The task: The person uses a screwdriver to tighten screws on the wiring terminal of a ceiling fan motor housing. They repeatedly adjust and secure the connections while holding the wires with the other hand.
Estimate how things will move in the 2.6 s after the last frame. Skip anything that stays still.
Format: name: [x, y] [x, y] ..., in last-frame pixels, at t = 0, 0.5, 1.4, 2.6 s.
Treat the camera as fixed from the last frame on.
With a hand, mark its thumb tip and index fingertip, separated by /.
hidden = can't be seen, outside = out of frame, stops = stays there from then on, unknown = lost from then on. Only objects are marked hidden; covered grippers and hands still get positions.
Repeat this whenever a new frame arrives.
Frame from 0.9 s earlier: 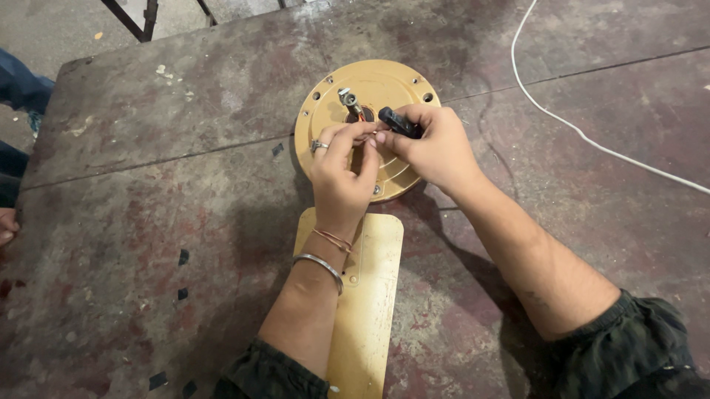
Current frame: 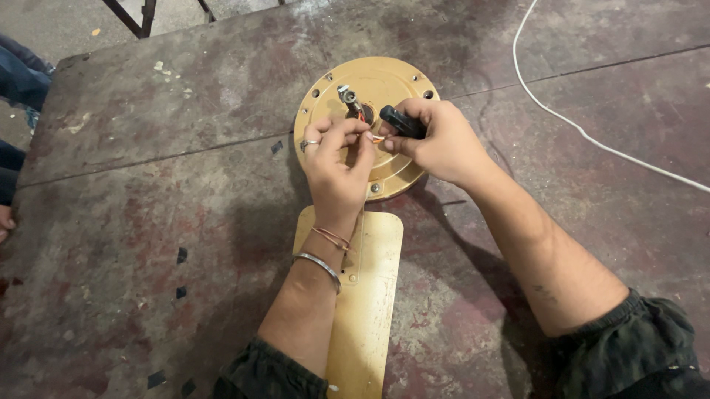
left hand: [367, 137]/[361, 128] [372, 139]/[362, 130] [362, 136]/[344, 118] [361, 136]/[348, 126]
right hand: [386, 145]/[391, 134] [386, 148]/[390, 135] [381, 148]/[396, 131] [377, 157]/[386, 130]

